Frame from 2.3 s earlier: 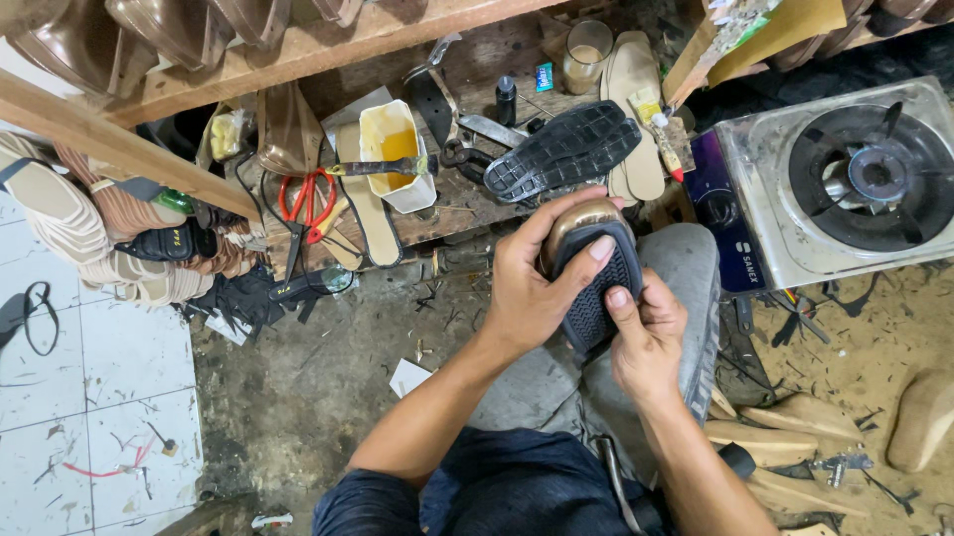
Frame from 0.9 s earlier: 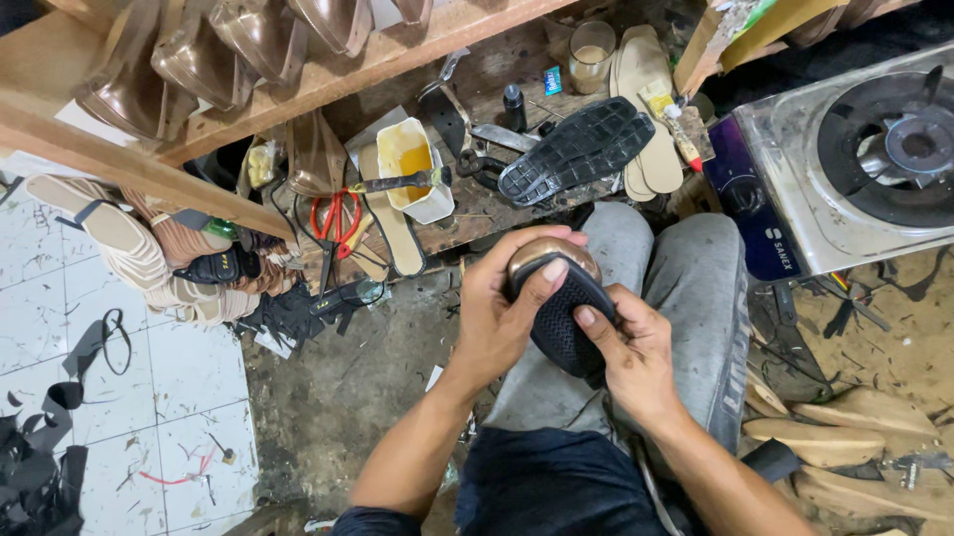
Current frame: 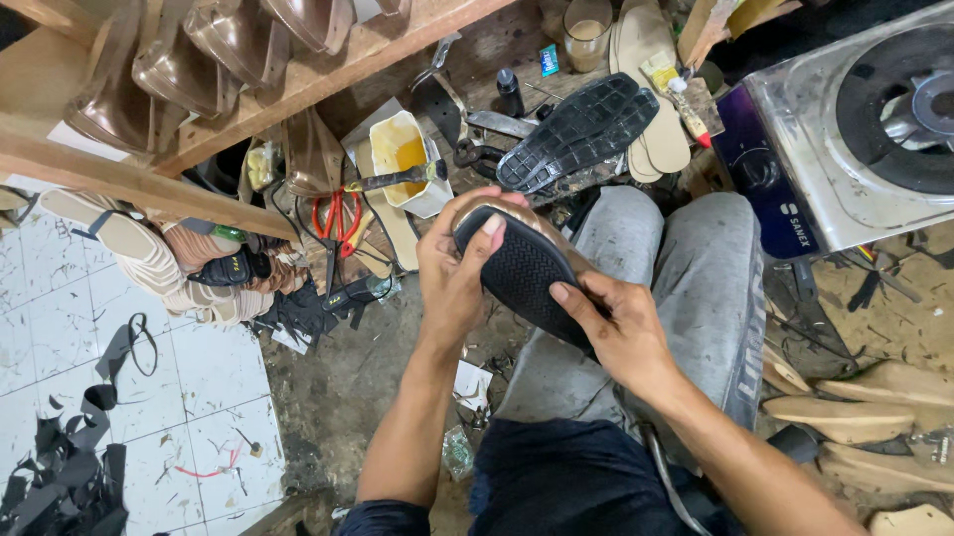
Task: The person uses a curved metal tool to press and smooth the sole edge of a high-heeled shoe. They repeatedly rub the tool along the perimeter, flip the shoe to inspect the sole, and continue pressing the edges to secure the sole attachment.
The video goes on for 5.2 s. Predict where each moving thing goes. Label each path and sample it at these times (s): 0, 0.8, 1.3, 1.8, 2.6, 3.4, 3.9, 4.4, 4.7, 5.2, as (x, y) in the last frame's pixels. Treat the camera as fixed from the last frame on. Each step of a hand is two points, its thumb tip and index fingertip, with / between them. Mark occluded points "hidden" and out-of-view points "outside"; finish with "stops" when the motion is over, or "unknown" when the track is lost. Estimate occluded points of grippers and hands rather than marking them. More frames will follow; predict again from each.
bronze shoe with black sole on wooden last: (534, 275) (537, 263) (660, 286) (647, 384) (648, 384) (649, 376) (648, 370) (645, 383) (692, 287) (661, 287)
left hand: (499, 223)/(499, 190) (547, 255)/(498, 189) (599, 289)/(548, 257) (623, 406)/(605, 380) (644, 352)/(636, 326) (647, 343)/(638, 321) (645, 342)/(632, 300) (671, 371)/(666, 291) (712, 333)/(697, 246) (681, 334)/(693, 272)
right hand: (558, 290)/(569, 306) (566, 271)/(562, 288) (728, 336)/(729, 290) (666, 378)/(703, 336) (680, 373)/(693, 350) (676, 364)/(693, 348) (669, 351)/(725, 261) (667, 387)/(738, 279) (707, 327)/(757, 282) (682, 323)/(711, 300)

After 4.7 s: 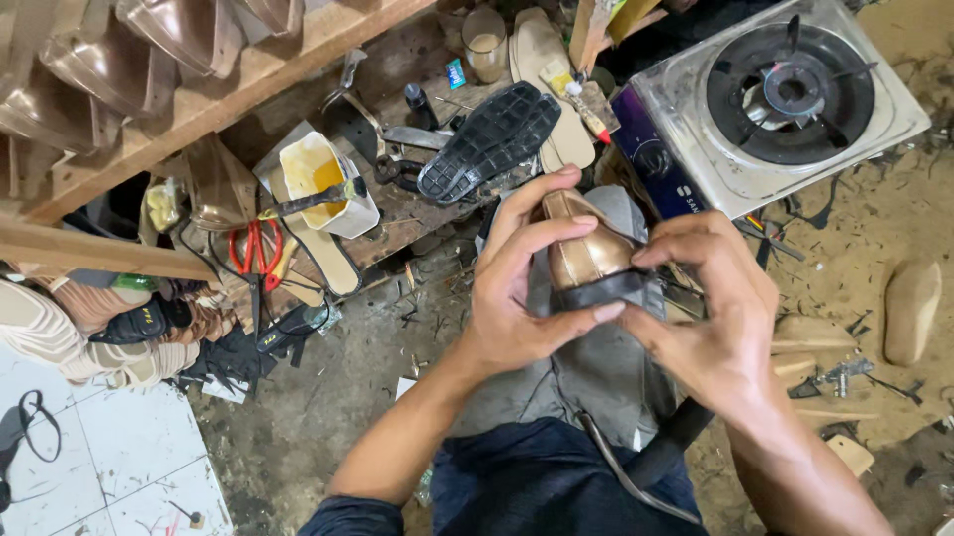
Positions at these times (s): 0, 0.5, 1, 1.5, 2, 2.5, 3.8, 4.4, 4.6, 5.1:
bronze shoe with black sole on wooden last: (595, 265) (571, 270) (537, 273) (539, 258) (543, 270) (541, 267) (550, 267) (579, 269) (527, 267) (532, 262)
left hand: (617, 304)/(590, 225) (594, 311)/(593, 250) (560, 321)/(548, 257) (535, 283)/(520, 246) (540, 299)/(526, 256) (537, 289)/(523, 261) (539, 293)/(524, 258) (578, 290)/(571, 256) (604, 309)/(606, 259) (607, 310)/(612, 264)
right hand: (616, 301)/(647, 252) (597, 302)/(616, 276) (560, 309)/(571, 279) (543, 300)/(563, 250) (556, 294)/(558, 278) (548, 287)/(555, 262) (598, 290)/(608, 264) (613, 299)/(631, 270) (622, 301)/(632, 279) (635, 304)/(646, 283)

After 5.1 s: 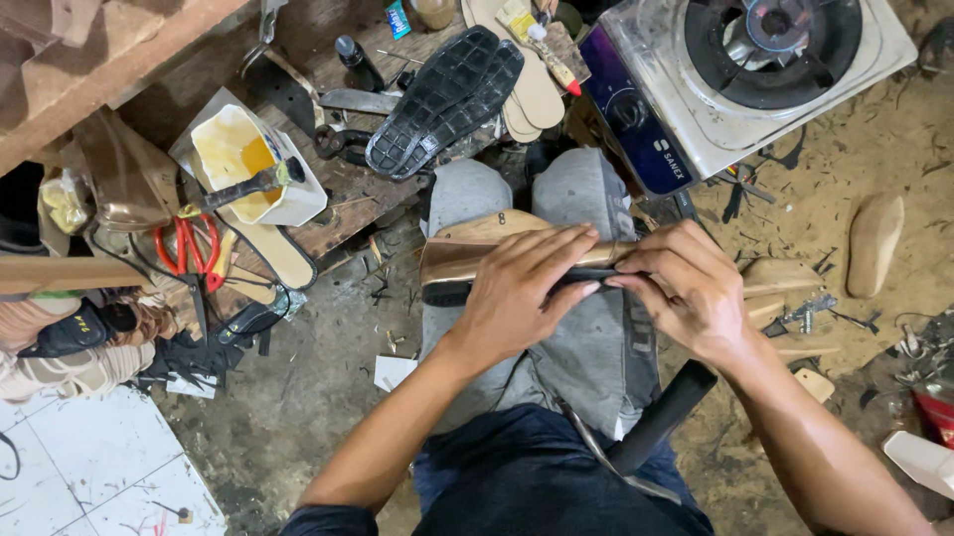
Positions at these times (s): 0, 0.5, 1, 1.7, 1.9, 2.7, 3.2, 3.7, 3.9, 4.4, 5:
bronze shoe with black sole on wooden last: (499, 243) (501, 254) (505, 263) (592, 238) (555, 244) (536, 247) (531, 252) (529, 251) (520, 245) (515, 239) (532, 229)
left hand: (585, 290)/(589, 240) (595, 288)/(589, 247) (610, 297)/(599, 249) (600, 258)/(588, 205) (550, 296)/(499, 200) (520, 324)/(511, 259) (512, 308)/(504, 261) (513, 313)/(503, 266) (501, 309)/(492, 268) (462, 293)/(455, 241) (546, 276)/(527, 251)
right hand: (614, 281)/(626, 259) (606, 291)/(619, 245) (615, 300)/(617, 254) (595, 286)/(645, 177) (569, 280)/(623, 142) (541, 311)/(538, 298) (527, 306)/(540, 275) (522, 302)/(532, 284) (513, 298)/(526, 264) (569, 279)/(573, 239) (600, 261)/(604, 224)

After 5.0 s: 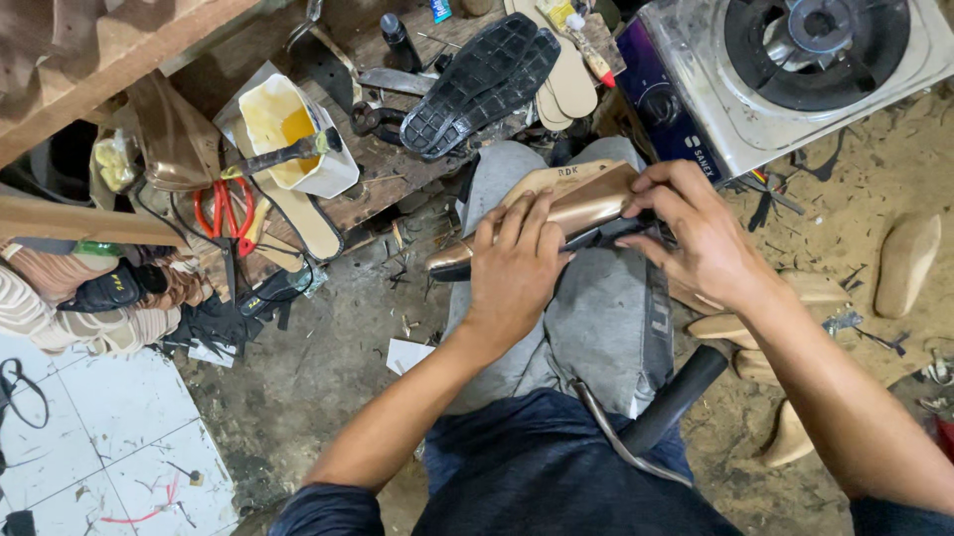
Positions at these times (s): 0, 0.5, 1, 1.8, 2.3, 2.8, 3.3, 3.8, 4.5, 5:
bronze shoe with black sole on wooden last: (560, 213) (563, 215) (564, 221) (558, 227) (553, 226) (557, 229) (550, 236) (544, 237) (543, 235) (545, 227)
left hand: (571, 262)/(554, 235) (574, 255)/(553, 244) (574, 257)/(557, 241) (544, 267)/(531, 258) (549, 262)/(535, 252) (544, 270)/(535, 251) (516, 276)/(508, 223) (504, 268)/(501, 224) (463, 277)/(465, 239) (441, 230)/(457, 210)
right hand: (626, 248)/(634, 210) (623, 239)/(629, 197) (597, 253)/(590, 196) (581, 257)/(590, 237) (569, 255)/(574, 216) (563, 261)/(563, 213) (538, 280)/(522, 218) (536, 275)/(514, 218) (608, 263)/(595, 197) (619, 268)/(599, 186)

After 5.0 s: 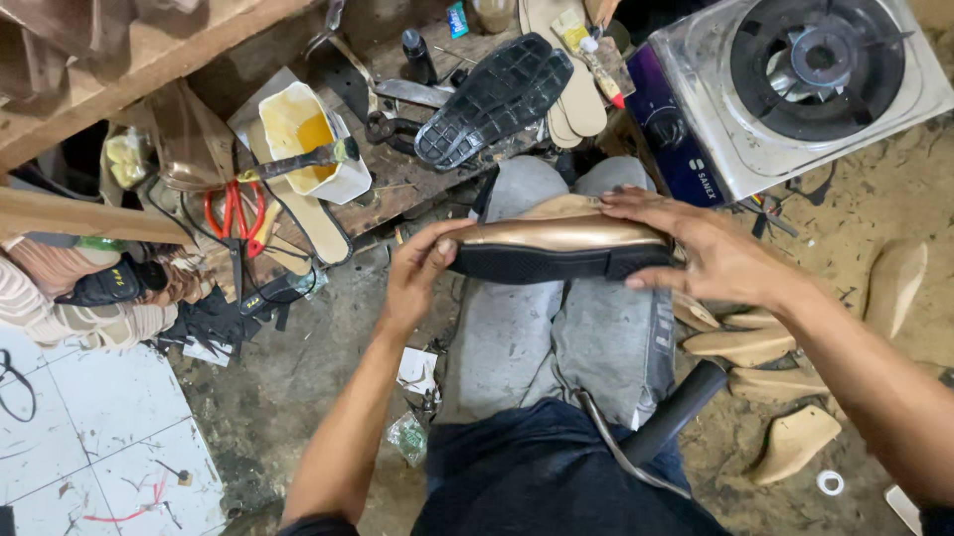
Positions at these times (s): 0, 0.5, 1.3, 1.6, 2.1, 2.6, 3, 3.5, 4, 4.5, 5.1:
bronze shoe with black sole on wooden last: (555, 244) (511, 272) (530, 287) (544, 321) (551, 341) (557, 342) (560, 345) (563, 346) (558, 344) (556, 343) (565, 332)
curved metal cobbler's hammer with black handle: (637, 450) (637, 450) (637, 450) (634, 452) (706, 409) (671, 353) (668, 357) (677, 330) (690, 315) (680, 322) (683, 314)
left hand: (453, 243)/(468, 223) (390, 192)/(471, 134) (459, 177)/(544, 154) (525, 217)/(560, 205) (570, 236)/(593, 250) (578, 218)/(599, 258) (577, 219)/(602, 264) (574, 224)/(597, 263) (570, 220)/(591, 258) (575, 213)/(597, 248) (584, 206)/(609, 242)
right hand: (626, 287)/(609, 208) (561, 360)/(567, 281) outside (672, 465)/(625, 432) (660, 401)/(685, 387) (657, 339)/(640, 322) (647, 344)/(639, 330) (633, 308)/(623, 301) (630, 293)/(627, 281) (640, 294)/(629, 287) (666, 293)/(646, 283)

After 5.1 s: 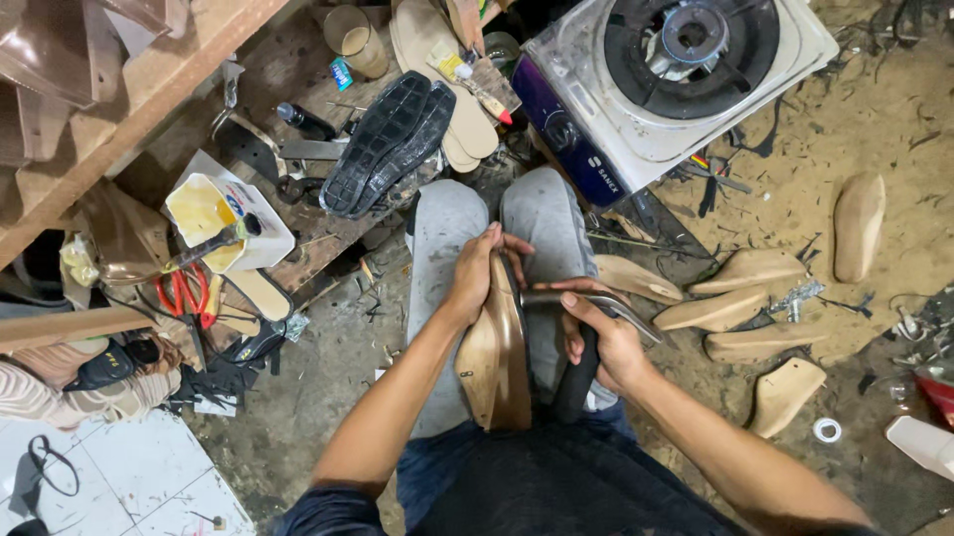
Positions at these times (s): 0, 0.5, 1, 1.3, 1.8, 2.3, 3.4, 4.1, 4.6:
bronze shoe with black sole on wooden last: (498, 345) (506, 344) (505, 345) (504, 341) (508, 346) (504, 350) (500, 284) (498, 341) (495, 347)
curved metal cobbler's hammer with black handle: (590, 314) (597, 304) (594, 313) (590, 298) (583, 281) (573, 265) (590, 345) (612, 428) (629, 417)
left hand: (492, 223)/(527, 251) (494, 221)/(529, 249) (501, 224)/(538, 259) (495, 222)/(533, 259) (504, 233)/(540, 270) (505, 239)/(541, 275) (480, 190)/(559, 210) (492, 268)/(552, 295) (499, 283)/(553, 310)
right hand: (570, 297)/(556, 288) (574, 288)/(554, 282) (574, 300)/(569, 290) (564, 290)/(560, 282) (557, 279)/(558, 271) (547, 274)/(548, 263) (585, 344)/(592, 309) (555, 401)/(557, 370) (590, 397)/(586, 367)

